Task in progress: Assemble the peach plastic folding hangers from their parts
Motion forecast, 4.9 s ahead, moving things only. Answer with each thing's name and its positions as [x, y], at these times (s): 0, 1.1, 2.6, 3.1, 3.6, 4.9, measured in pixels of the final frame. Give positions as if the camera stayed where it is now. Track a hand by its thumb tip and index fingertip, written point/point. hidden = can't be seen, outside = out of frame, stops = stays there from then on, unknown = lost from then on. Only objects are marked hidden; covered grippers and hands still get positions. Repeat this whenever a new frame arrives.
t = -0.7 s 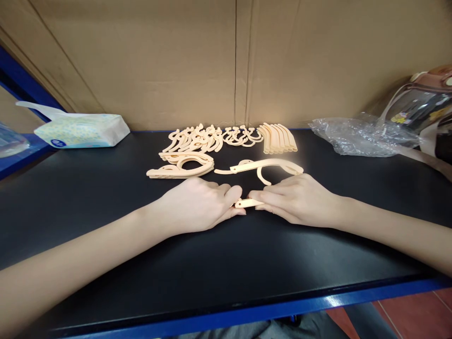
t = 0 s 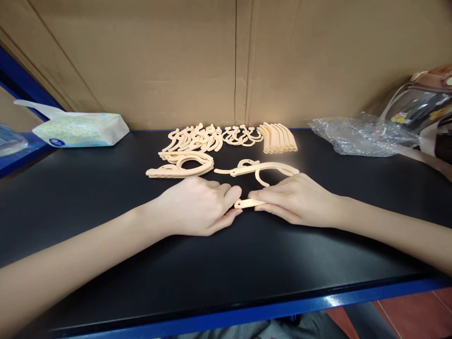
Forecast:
peach folding hanger body: [272, 169] [268, 168] [267, 194] [270, 195] [268, 198] [267, 201]
left hand: [238, 208]/[222, 207] [241, 213]/[231, 213] [223, 211]/[226, 212] [226, 210]/[232, 211] [225, 191]/[243, 195] [239, 211]/[233, 210]
right hand: [259, 205]/[252, 202] [258, 209]/[253, 203] [271, 171]/[262, 172] [272, 170]/[261, 169] [273, 172]/[264, 171] [270, 173]/[265, 172]

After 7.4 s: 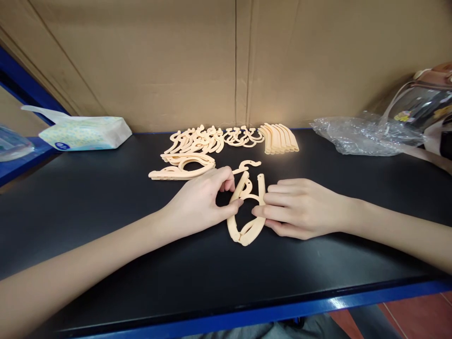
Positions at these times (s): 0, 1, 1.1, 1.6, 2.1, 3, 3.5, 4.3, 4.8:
peach folding hanger body: [247, 209] [239, 204] [238, 205] [239, 202] [237, 202] [238, 198] [244, 193] stops
peach hanger arm extension: [242, 169] [250, 177] [250, 177] [270, 176] [278, 191] [266, 182] [267, 179] [277, 175] [277, 180]
left hand: [239, 199]/[226, 193] [234, 190]/[237, 195] [233, 190]/[236, 194] [228, 187]/[231, 193] [231, 193]/[236, 201] [245, 204]/[237, 190] [244, 200]/[235, 204] [241, 198]/[241, 203] [243, 202]/[241, 205]
right hand: [265, 219]/[260, 215] [276, 178]/[260, 182] [277, 180]/[261, 184] [274, 192]/[275, 192] [269, 193]/[281, 194] [268, 183]/[272, 183] [272, 174]/[277, 184] [266, 184]/[268, 192] [269, 188]/[273, 192]

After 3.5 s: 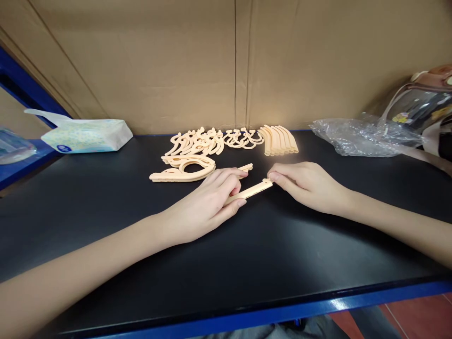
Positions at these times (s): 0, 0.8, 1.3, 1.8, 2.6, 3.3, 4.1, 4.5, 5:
peach hanger arm extension: [268, 180] [277, 176] [278, 181] [276, 185] [281, 188] [281, 189] [282, 190] [280, 190] [283, 192]
left hand: [244, 201]/[235, 205] [242, 199]/[241, 204] [244, 203]/[242, 206] [244, 204]/[242, 208] [243, 205]/[241, 209] [244, 205]/[243, 208] [244, 206]/[244, 209] [245, 205]/[243, 209] [245, 210]/[240, 213]
right hand: [272, 176]/[277, 185] [266, 185]/[269, 193] [269, 189]/[273, 194] [270, 189]/[279, 189] [269, 191]/[272, 190] [270, 192]/[275, 191] [270, 192]/[276, 193] [271, 192]/[277, 195] [272, 194]/[278, 197]

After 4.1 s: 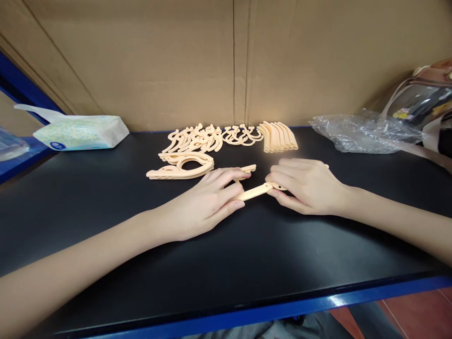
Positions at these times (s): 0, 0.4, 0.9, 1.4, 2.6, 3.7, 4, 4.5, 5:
peach folding hanger body: [246, 194] [246, 195] [245, 197] [244, 197] [203, 191] [239, 207] [242, 211] [240, 201] [245, 189]
peach hanger arm extension: [281, 187] [279, 188] [282, 190] [282, 188] [296, 178] [271, 202] [271, 192] [273, 175] [278, 175]
left hand: [242, 204]/[242, 207] [243, 203]/[241, 207] [243, 207]/[239, 210] [242, 206]/[239, 209] [251, 207]/[245, 216] [253, 216]/[240, 214] [255, 218]/[241, 218] [242, 207]/[232, 210] [247, 198]/[235, 202]
right hand: [269, 189]/[275, 191] [270, 189]/[276, 193] [271, 191]/[277, 194] [272, 191]/[275, 196] [257, 214]/[263, 210] [271, 205]/[279, 214] [272, 188]/[275, 203] [271, 180]/[278, 190] [268, 186]/[280, 190]

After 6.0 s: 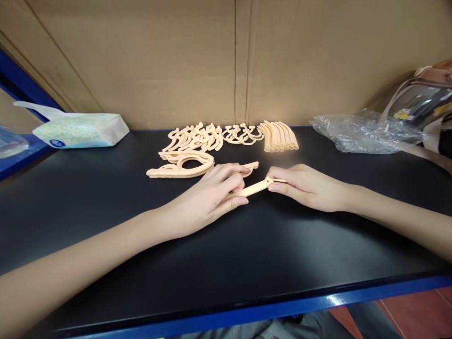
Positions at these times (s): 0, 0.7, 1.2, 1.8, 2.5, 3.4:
peach folding hanger body: [246, 191] [247, 192] [247, 192] [248, 194] [248, 195] [240, 210]
peach hanger arm extension: [278, 180] [275, 185] [276, 186] [283, 187] [283, 188] [280, 198]
left hand: [245, 201]/[240, 203] [245, 201]/[238, 205] [244, 201]/[237, 206] [245, 202]/[237, 206] [245, 202]/[235, 204] [233, 190]/[239, 183]
right hand: [267, 187]/[282, 192] [270, 189]/[279, 188] [269, 191]/[278, 187] [265, 194]/[277, 190] [265, 195]/[277, 193] [276, 206]/[277, 207]

